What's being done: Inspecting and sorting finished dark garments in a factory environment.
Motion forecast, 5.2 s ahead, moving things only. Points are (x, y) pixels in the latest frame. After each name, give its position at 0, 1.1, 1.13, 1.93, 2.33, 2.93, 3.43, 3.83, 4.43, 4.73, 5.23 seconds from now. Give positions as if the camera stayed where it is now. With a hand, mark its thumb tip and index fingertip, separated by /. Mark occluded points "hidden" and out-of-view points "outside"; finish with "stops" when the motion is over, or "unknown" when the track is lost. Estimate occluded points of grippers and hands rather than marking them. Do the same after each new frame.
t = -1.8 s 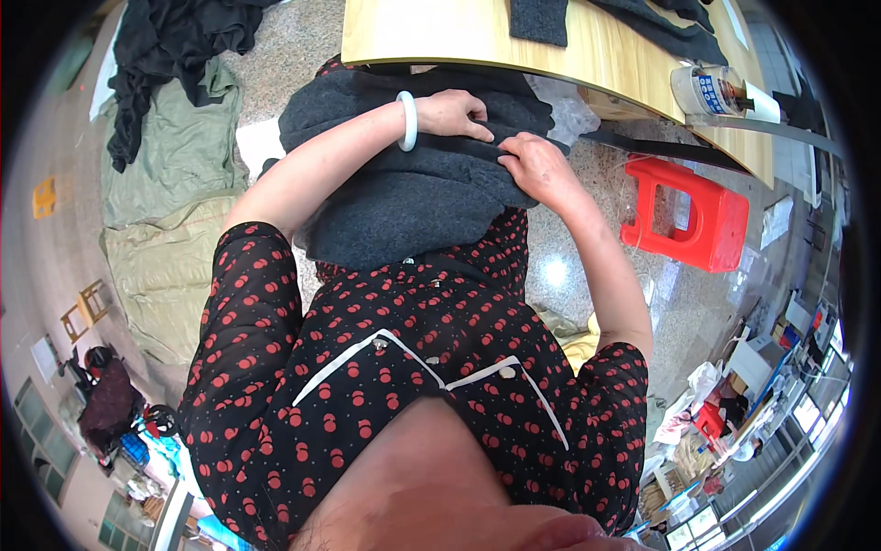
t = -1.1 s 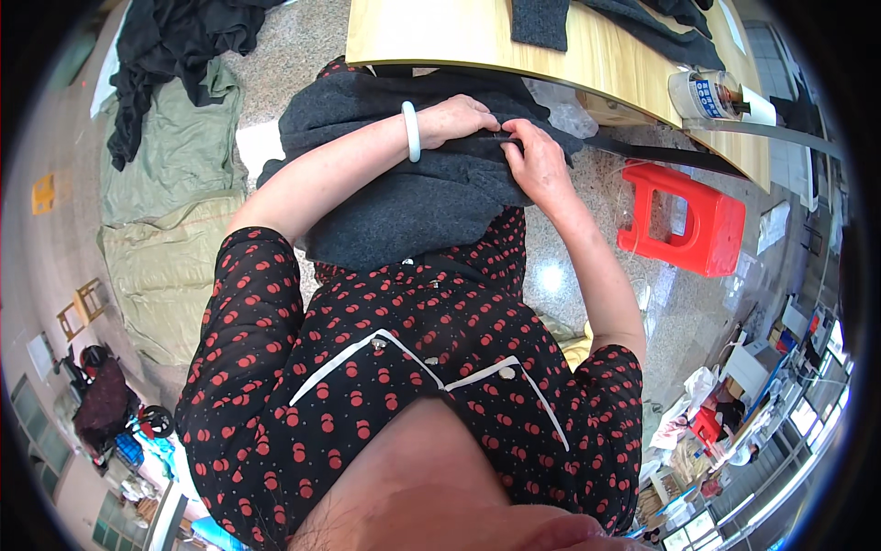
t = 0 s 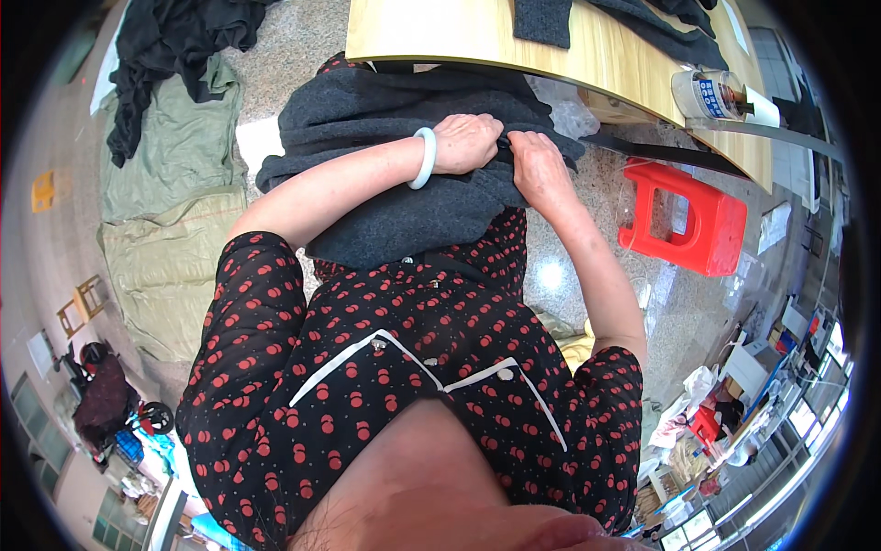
dark gray buttoned cardigan: (413, 175) (394, 172) (394, 173) (397, 160) (391, 162) (384, 169) (364, 176) (368, 173) (365, 171) (396, 161) (393, 157)
left hand: (488, 143)/(484, 138) (404, 124)/(397, 128) (409, 126)/(400, 130) (431, 118)/(428, 123) (432, 134)/(418, 129) (419, 129)/(413, 124) (359, 144)/(360, 134) (341, 131)/(343, 129) (346, 154)/(342, 146) (354, 126)/(342, 124) (347, 104)/(347, 105)
right hand: (518, 150)/(516, 147) (447, 150)/(443, 132) (448, 154)/(443, 136) (441, 136)/(442, 125) (445, 135)/(452, 127) (448, 130)/(445, 123) (432, 130)/(417, 107) (376, 153)/(365, 137) (352, 148)/(350, 138) (357, 152)/(360, 147) (358, 124)/(353, 119)

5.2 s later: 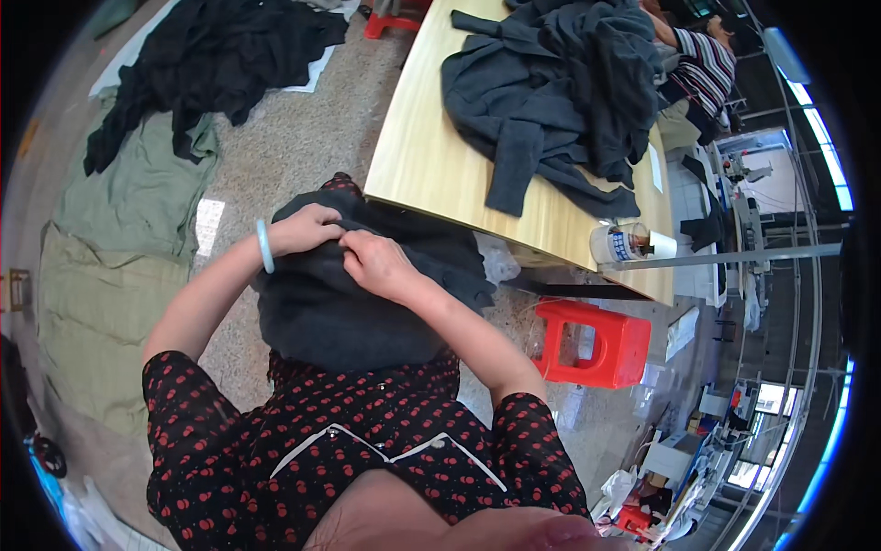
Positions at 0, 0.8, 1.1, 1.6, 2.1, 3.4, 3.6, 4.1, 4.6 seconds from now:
dark gray buttoned cardigan: (365, 287) (353, 298) (383, 282) (375, 285) (372, 290) (371, 280) (371, 285) (352, 287) (352, 293)
orange thread snips: (640, 244) (640, 244) (640, 244) (632, 239) (624, 235) (670, 211) (631, 205) (450, 250) (362, 266)
left hand: (338, 236)/(335, 236) (337, 246)/(333, 270) (352, 250)/(359, 261) (348, 244)/(350, 253) (342, 249)/(344, 259) (333, 254)/(333, 262) (331, 254)/(331, 264) (325, 258)/(325, 266) (322, 252)/(325, 260)
right hand: (349, 255)/(345, 250) (343, 266)/(338, 263) (362, 289)/(356, 287) (604, 221)/(605, 210) (628, 231)/(630, 229) (682, 215)/(684, 214) (648, 232)/(642, 227) (455, 271)/(442, 238) (373, 273)/(370, 259)

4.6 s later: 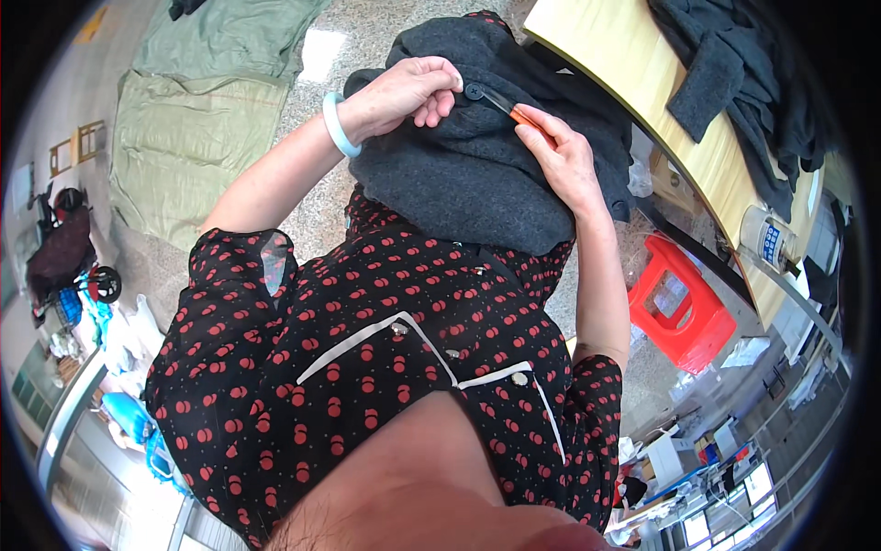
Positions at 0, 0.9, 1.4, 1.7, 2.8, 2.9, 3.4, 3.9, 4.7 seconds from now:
dark gray buttoned cardigan: (479, 141) (479, 141) (479, 141) (479, 141) (466, 134) (479, 137) (474, 134) (486, 132) (512, 147)
orange thread snips: (518, 116) (519, 99) (693, 170) (795, 226) (799, 260) stops
left hand: (457, 82)/(459, 92) (350, 32)/(354, 35) (249, 157)/(259, 150) (304, 105)/(301, 124) (381, 141)/(365, 121) (390, 163)/(373, 139) (415, 100)/(428, 65) (458, 111)/(453, 93) (471, 118)/(459, 110)
right hand: (523, 127)/(522, 108) (529, 121)/(535, 100) (705, 188)/(699, 179) (800, 230)/(805, 236) (577, 119)/(579, 98) (496, 138)/(497, 111) (462, 133)/(477, 100) (458, 138)/(462, 129) (487, 124)/(490, 120)

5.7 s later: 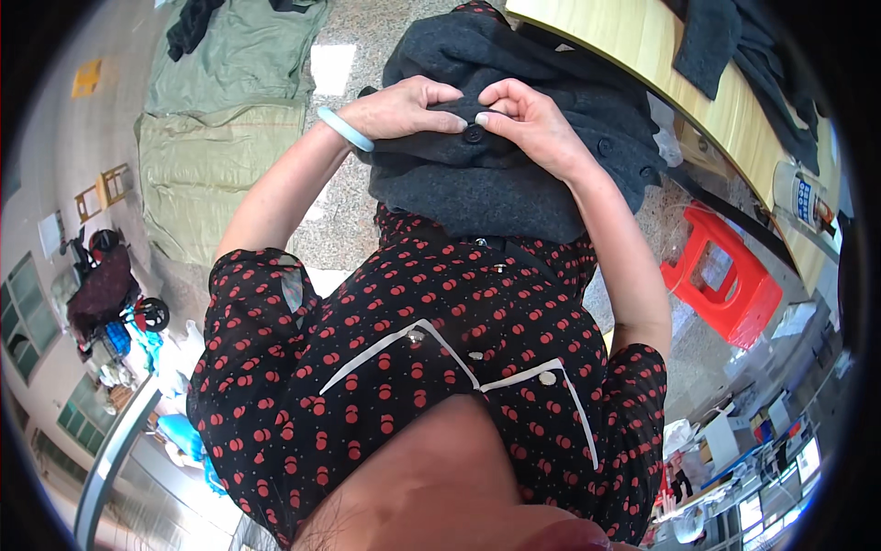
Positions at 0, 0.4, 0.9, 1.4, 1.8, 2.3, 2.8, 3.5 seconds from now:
dark gray buttoned cardigan: (502, 131) (498, 126) (450, 102) outside hidden hidden hidden hidden
dark gray cardigan: hidden hidden hidden hidden hidden hidden (715, 9) (682, 6)
left hand: (454, 127)/(463, 123) (437, 142)/(459, 86) (303, 27)/(326, 21) unknown
right hand: (484, 117)/(482, 105) (514, 124)/(522, 80) (617, 98)/(611, 78) (772, 66)/(761, 54) unknown

